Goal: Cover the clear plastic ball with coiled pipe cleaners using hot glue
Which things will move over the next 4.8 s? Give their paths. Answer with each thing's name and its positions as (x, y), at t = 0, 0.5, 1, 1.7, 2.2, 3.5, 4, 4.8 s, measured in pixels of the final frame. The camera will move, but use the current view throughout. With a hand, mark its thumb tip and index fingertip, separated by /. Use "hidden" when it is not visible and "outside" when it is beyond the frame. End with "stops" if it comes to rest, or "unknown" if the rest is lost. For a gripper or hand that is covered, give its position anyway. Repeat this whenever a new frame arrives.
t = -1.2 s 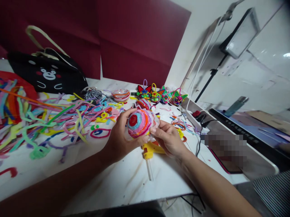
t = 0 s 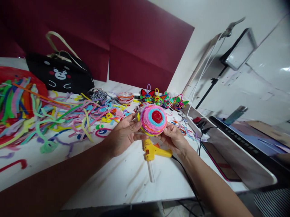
clear plastic ball wrapped in colorful pipe cleaners: (153, 121) (143, 115) (140, 114) (139, 114) (145, 115) stops
yellow hot glue gun: (153, 151) (153, 151) (151, 149) (164, 139) (165, 132) (162, 137) (161, 137) (160, 139)
left hand: (144, 122)/(145, 116) (142, 121)/(138, 118) (141, 118)/(135, 117) (140, 118)/(134, 118) (144, 121)/(140, 121) (145, 121)/(140, 122) (144, 121)/(140, 122) (143, 121)/(136, 122)
right hand: (163, 129)/(157, 126) (160, 136)/(162, 137) (165, 157)/(158, 149) (164, 146)/(161, 137) (163, 142)/(165, 141) (161, 143)/(163, 143) (161, 145)/(163, 144) (162, 145)/(164, 145)

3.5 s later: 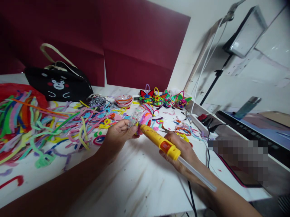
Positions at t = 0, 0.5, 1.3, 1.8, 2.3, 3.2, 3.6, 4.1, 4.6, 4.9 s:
clear plastic ball wrapped in colorful pipe cleaners: (140, 120) (141, 120) (140, 121) (140, 122) (138, 124) (138, 125) (141, 127) (143, 134) (142, 136) (141, 136)
yellow hot glue gun: (161, 142) (160, 143) (159, 146) (159, 150) (169, 138) (151, 159) (151, 164) stops
left hand: (140, 127)/(136, 127) (140, 127)/(136, 127) (139, 127)/(133, 128) (139, 127)/(133, 129) (138, 127)/(130, 130) (139, 126)/(132, 127) (142, 129)/(135, 130) (146, 136)/(138, 136) (145, 136)/(137, 138) (144, 136)/(135, 138)
right hand: (161, 150)/(163, 149) (161, 152)/(163, 150) (162, 152)/(164, 152) (164, 154)/(164, 152) (168, 145)/(170, 143) (156, 168)/(159, 158) (160, 146)/(152, 136) (156, 143)/(144, 132) (152, 142)/(144, 134) (149, 143)/(142, 135)

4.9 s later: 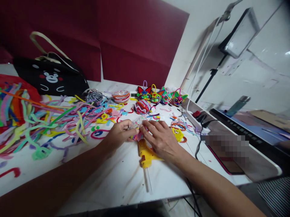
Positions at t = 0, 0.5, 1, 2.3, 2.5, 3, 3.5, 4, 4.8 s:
clear plastic ball wrapped in colorful pipe cleaners: (138, 130) (138, 130) (138, 129) (138, 129) (138, 129) (137, 120) (134, 117) (132, 116) (133, 114)
yellow hot glue gun: (147, 155) (147, 155) (147, 155) (147, 155) (147, 155) (147, 155) (147, 155) (147, 155) (146, 141)
left hand: (141, 129)/(133, 132) (141, 129)/(136, 130) (139, 130)/(134, 131) (139, 129)/(132, 131) (140, 128)/(132, 131) (136, 118)/(130, 122) (129, 115)/(126, 116) (127, 114)/(124, 114) (132, 117)/(127, 117)
right hand: (146, 136)/(140, 129) (147, 136)/(141, 127) (146, 136)/(141, 127) (148, 136)/(140, 128) (148, 137)/(140, 128) (161, 134)/(150, 125) (155, 156)/(151, 150) (159, 163)/(155, 155) (148, 151)/(147, 142)

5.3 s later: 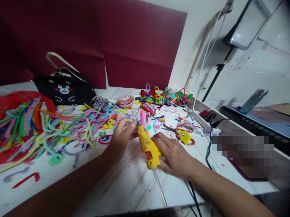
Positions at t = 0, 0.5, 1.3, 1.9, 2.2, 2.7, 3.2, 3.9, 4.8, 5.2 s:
clear plastic ball wrapped in colorful pipe cleaners: (138, 119) (138, 119) (139, 119) (138, 119) (138, 119) (139, 119) (140, 119) (140, 119) (135, 125) (139, 128)
yellow hot glue gun: (149, 147) (148, 147) (148, 147) (149, 146) (149, 147) (151, 145) (150, 145) (149, 145) (156, 148) (158, 155)
right hand: (150, 156)/(150, 147) (151, 155)/(149, 146) (151, 155)/(149, 148) (151, 156)/(150, 149) (150, 158)/(149, 152) (153, 155)/(152, 152) (152, 155)/(151, 151) (152, 153)/(150, 148) (162, 154)/(160, 147) (156, 145)/(154, 135)

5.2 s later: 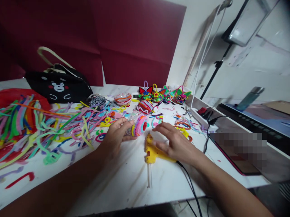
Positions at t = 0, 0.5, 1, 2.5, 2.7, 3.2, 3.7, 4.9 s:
clear plastic ball wrapped in colorful pipe cleaners: (136, 125) (149, 132) (150, 133) (148, 133) (149, 133) (149, 130) (149, 129) (146, 126)
left hand: (136, 122)/(131, 124) (150, 140)/(145, 133) (150, 141)/(146, 136) (147, 140)/(143, 136) (149, 139)/(144, 135) (149, 138)/(142, 132) (148, 138)/(140, 134) (139, 141)/(142, 140)
right hand: (153, 142)/(151, 133) (155, 126)/(156, 125) (152, 132)/(159, 126) (152, 134)/(156, 129) (152, 134)/(156, 129) (152, 133)/(156, 127) (150, 135)/(156, 124) (150, 136)/(156, 117)

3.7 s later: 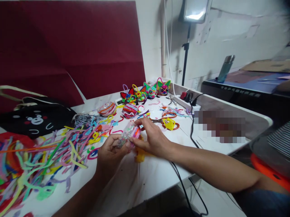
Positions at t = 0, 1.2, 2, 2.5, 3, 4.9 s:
clear plastic ball wrapped in colorful pipe cleaners: (130, 134) (126, 132) (122, 134) (128, 133) (125, 132) (138, 112)
left hand: (131, 143)/(124, 141) (123, 148)/(125, 146) (123, 145)/(123, 146) (123, 144)/(118, 142) (115, 131)/(115, 132) (65, 202)/(57, 187)
right hand: (131, 140)/(134, 128) (130, 141)/(128, 122) (131, 145)/(128, 125) (133, 141)/(132, 121) (137, 125)/(133, 124) (146, 112)/(146, 109)

